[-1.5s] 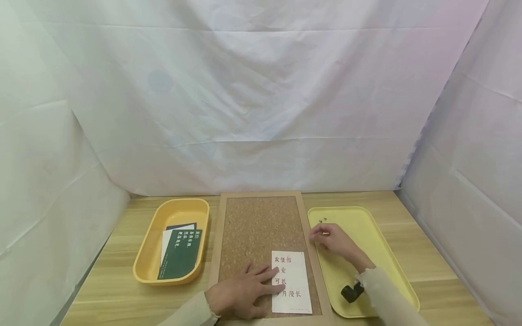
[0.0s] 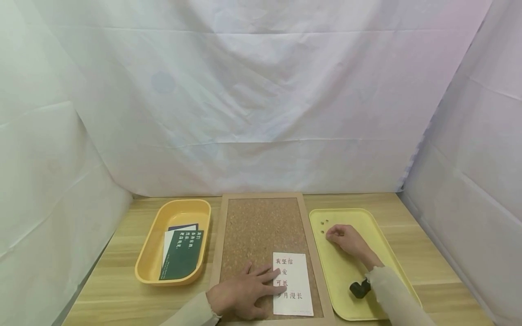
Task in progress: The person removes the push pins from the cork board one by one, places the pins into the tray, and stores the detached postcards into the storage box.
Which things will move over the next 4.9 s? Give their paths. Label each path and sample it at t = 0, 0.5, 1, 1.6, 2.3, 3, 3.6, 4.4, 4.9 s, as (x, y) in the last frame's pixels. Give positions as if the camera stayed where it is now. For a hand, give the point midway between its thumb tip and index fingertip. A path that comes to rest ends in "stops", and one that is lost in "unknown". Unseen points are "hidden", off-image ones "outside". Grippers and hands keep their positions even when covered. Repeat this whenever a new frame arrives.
right hand: (329, 238) (329, 238) (329, 237) (318, 241) (301, 255) (301, 258) (299, 256) (297, 256) (296, 264)

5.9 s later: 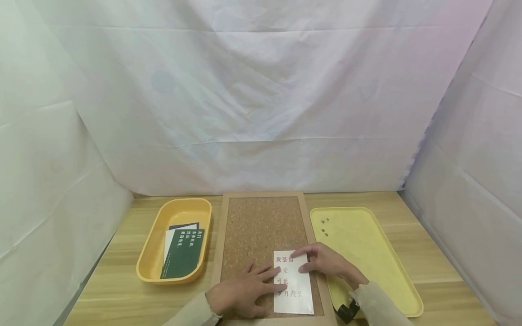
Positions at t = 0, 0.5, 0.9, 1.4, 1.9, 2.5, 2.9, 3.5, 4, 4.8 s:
left hand: (281, 305) (280, 305) (281, 302) (274, 282) (256, 267) (231, 257) (213, 252) (187, 242) (170, 237) (155, 238)

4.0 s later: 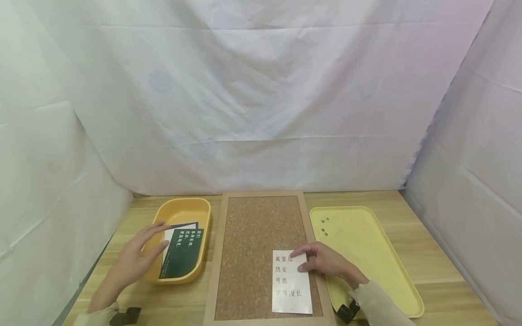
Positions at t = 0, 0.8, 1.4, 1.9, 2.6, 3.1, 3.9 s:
white postcard with red characters: (291, 281) (291, 281) (291, 282) (291, 281) (291, 282) (291, 279) (282, 268)
left hand: (168, 237) (154, 238) (155, 242) (156, 247) stops
right hand: (296, 266) (295, 266) (295, 267) (295, 267) (296, 267) (295, 264) (288, 253)

